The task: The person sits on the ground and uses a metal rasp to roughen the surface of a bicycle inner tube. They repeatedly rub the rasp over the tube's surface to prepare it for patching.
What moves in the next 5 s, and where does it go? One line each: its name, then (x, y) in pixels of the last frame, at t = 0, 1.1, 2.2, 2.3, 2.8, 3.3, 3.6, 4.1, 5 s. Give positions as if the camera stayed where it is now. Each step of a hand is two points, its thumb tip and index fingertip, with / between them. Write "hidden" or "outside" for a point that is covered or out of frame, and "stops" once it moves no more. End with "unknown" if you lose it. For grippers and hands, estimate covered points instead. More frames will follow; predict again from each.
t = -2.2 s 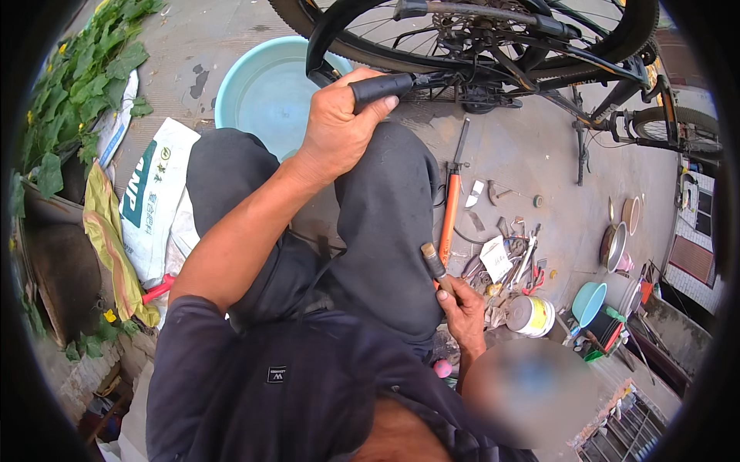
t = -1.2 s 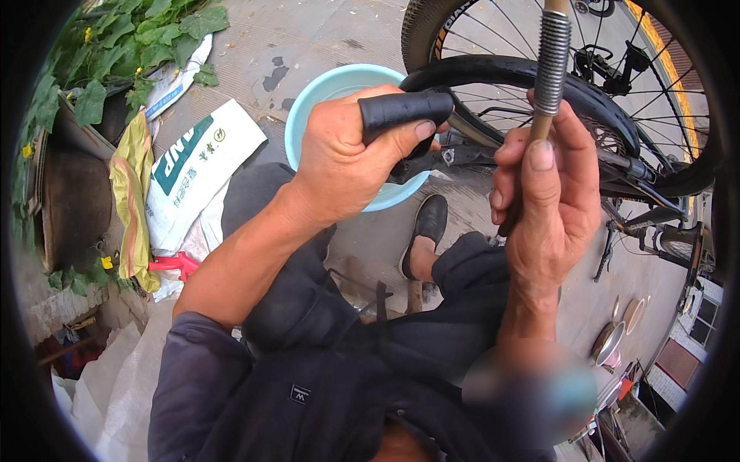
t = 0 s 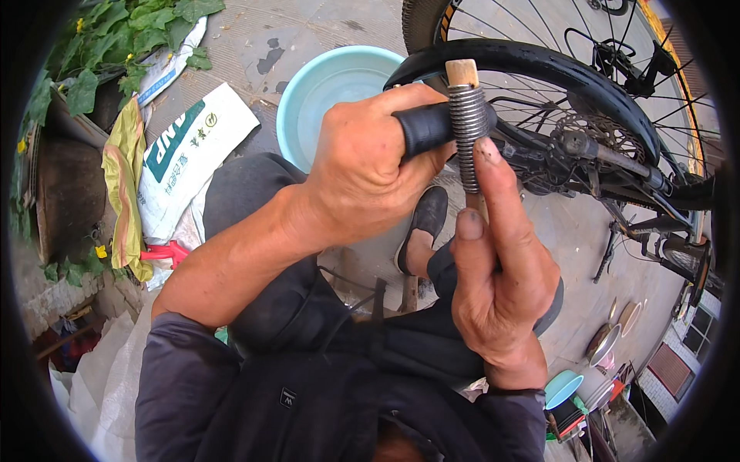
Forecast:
black bicycle inner tube: (425, 125) (487, 245) (477, 237) (471, 239) (470, 234) (481, 229) (465, 229) (477, 221) (460, 204)
metal rasp with wooden handle: (471, 159) (525, 302) (497, 275) (493, 271) (498, 260) (522, 283) (486, 261) (506, 278) (484, 244)
left hand: (449, 146)/(463, 127) (496, 263)/(512, 247) (487, 252)/(500, 240) (483, 254)/(491, 248) (490, 252)/(498, 241) (493, 243)/(501, 228) (492, 243)/(500, 228) (491, 241)/(498, 226) (491, 225)/(498, 218)
right hand: (458, 214)/(472, 146) (512, 323)/(544, 287) (486, 305)/(516, 271) (486, 303)/(515, 270) (487, 298)/(516, 264) (503, 307)/(533, 275) (485, 300)/(509, 264) (495, 306)/(521, 273) (487, 282)/(509, 248)

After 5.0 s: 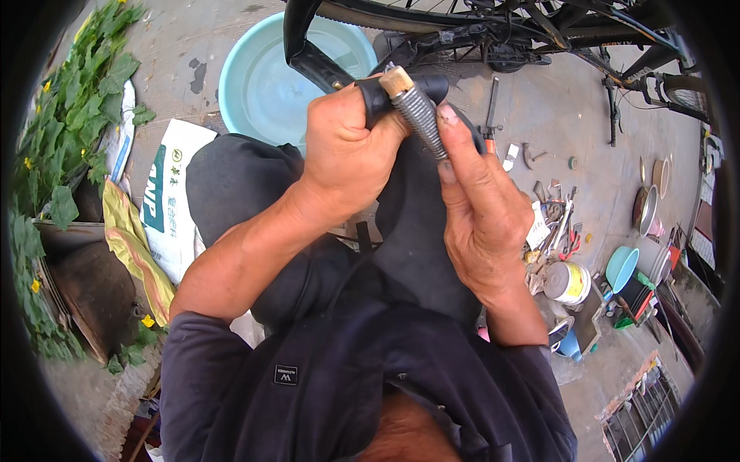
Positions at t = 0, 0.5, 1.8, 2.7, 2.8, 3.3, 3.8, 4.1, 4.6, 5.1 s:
black bicycle inner tube: (375, 98) (381, 90) (386, 88) (377, 83) (396, 84) (387, 89) (404, 84) (407, 85) (417, 100) (414, 112)
metal rasp with wooden handle: (423, 125) (446, 115) (433, 96) (427, 117) (481, 111) (441, 100) (466, 80) (486, 103) (466, 105) (451, 117)
left hand: (421, 102)/(427, 92) (428, 101)/(430, 98) (417, 91)/(422, 78) (421, 100)/(430, 74) (423, 103)/(432, 73) (419, 118)/(439, 80) (422, 119)/(442, 92) (423, 111)/(448, 77) (442, 114)/(450, 91) (425, 121)/(451, 99)
right hand: (452, 165)/(451, 116) (465, 151)/(460, 99) (432, 158)/(454, 85) (449, 169)/(454, 108) (478, 159)/(496, 100) (467, 148)/(462, 94) (473, 131)/(472, 80) (495, 136)/(498, 88) (476, 152)/(484, 93) (477, 167)/(479, 108)

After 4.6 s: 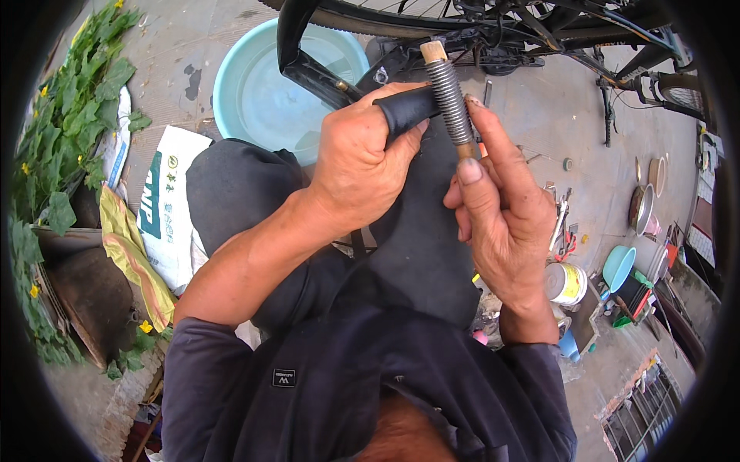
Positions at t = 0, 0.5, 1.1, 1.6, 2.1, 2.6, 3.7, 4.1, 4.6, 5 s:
black bicycle inner tube: (406, 109) (403, 121) (425, 115) (414, 110) (405, 121) (405, 106) (393, 91) (411, 110) (408, 122) (400, 123)
metal rasp with wooden handle: (454, 113) (439, 127) (509, 130) (497, 123) (447, 130) (492, 136) (480, 117) (468, 121) (445, 114) (434, 121)
left hand: (431, 123)/(439, 99) (415, 130)/(440, 107) (418, 130)/(451, 105) (421, 117)/(440, 99) (419, 122)/(439, 99) (416, 116)/(432, 96) (417, 104)/(426, 79) (420, 122)/(438, 101) (421, 134)/(437, 119) (421, 130)/(435, 114)
right hand: (465, 160)/(474, 101) (466, 176)/(467, 117) (511, 182)/(522, 122) (499, 179)/(509, 119) (469, 188)/(470, 130) (493, 179)/(508, 124) (478, 162)/(497, 108) (469, 171)/(483, 114) (470, 167)/(469, 112) (476, 170)/(465, 119)

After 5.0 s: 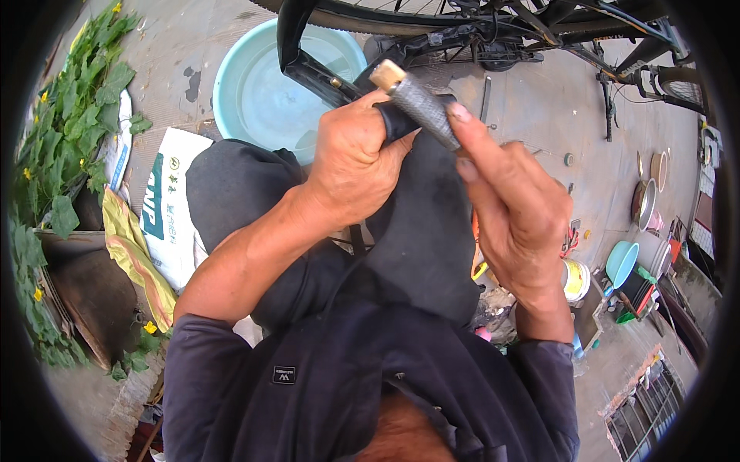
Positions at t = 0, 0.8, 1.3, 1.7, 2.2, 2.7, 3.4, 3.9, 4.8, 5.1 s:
black bicycle inner tube: (395, 120) (392, 114) (389, 111) (392, 115) (396, 107) (399, 100) (382, 113) (394, 93) (378, 92) (385, 95)
metal rasp with wooden handle: (429, 117) (428, 109) (439, 123) (430, 117) (437, 147) (496, 127) (410, 119) (480, 135) (425, 127) (434, 128)
right hand: (472, 165)/(459, 114) (469, 167)/(462, 115) (467, 176)/(467, 122) (466, 170)/(464, 117) (464, 188)/(463, 136) (481, 181)/(490, 126) (444, 182)/(440, 129) (470, 180)/(494, 115) (436, 171)/(441, 105) (443, 178)/(451, 113)

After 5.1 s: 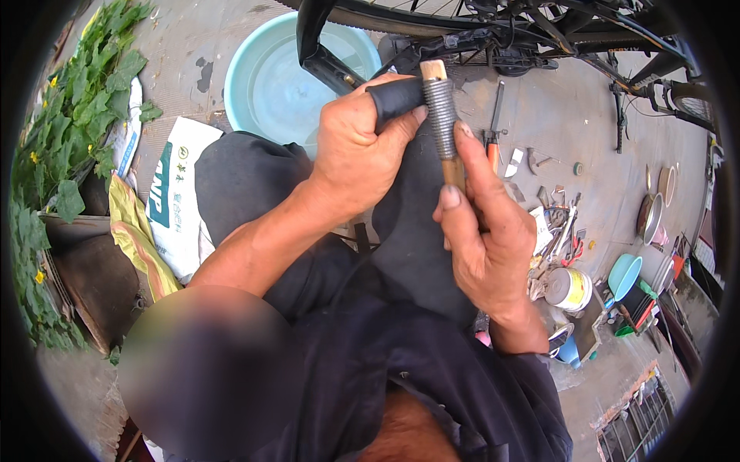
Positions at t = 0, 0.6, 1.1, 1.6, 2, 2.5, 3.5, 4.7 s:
black bicycle inner tube: (397, 97) (422, 124) (421, 126) (412, 104) (413, 108) (404, 114) (406, 109) (380, 99)
metal rasp with wooden handle: (444, 133) (473, 145) (463, 149) (510, 138) (473, 114) (438, 106) (448, 108) (421, 129)
left hand: (423, 111)/(434, 94) (429, 121)/(450, 105) (420, 132)/(448, 115) (422, 117)/(440, 99) (422, 123)/(442, 107) (425, 128)/(436, 107) (423, 122)/(438, 107) (416, 107)/(429, 87)
right hand: (450, 183)/(461, 119) (474, 192)/(482, 130) (462, 203)/(471, 139) (507, 187)/(522, 127) (488, 160)/(493, 109) (488, 164)/(473, 107) (462, 168)/(466, 102) (448, 178)/(453, 119)

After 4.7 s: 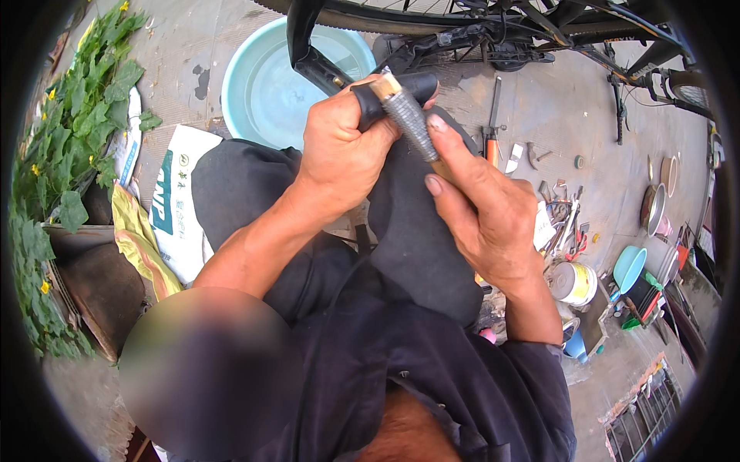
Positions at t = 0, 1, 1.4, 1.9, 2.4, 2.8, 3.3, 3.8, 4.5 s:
black bicycle inner tube: (372, 102) (384, 97) (386, 85) (402, 59) (406, 79) (399, 74) (401, 72) (398, 76) (386, 81)
metal rasp with wooden handle: (414, 129) (424, 102) (486, 110) (503, 103) (447, 98) (437, 84) (441, 76) (441, 82) (416, 82)
left hand: (409, 108)/(421, 87) (418, 106)/(429, 85) (412, 111)/(421, 66) (420, 88)/(431, 40) (424, 91)/(438, 50) (423, 89)/(436, 51) (419, 89)/(436, 49) (418, 91)/(432, 51) (424, 89)/(445, 54)
right hand: (443, 177)/(446, 118) (432, 156)/(448, 92) (470, 162)/(501, 103) (485, 154)/(518, 96) (438, 146)/(469, 83) (436, 144)/(463, 78) (447, 129)/(475, 68) (441, 137)/(462, 73) (448, 139)/(447, 77)

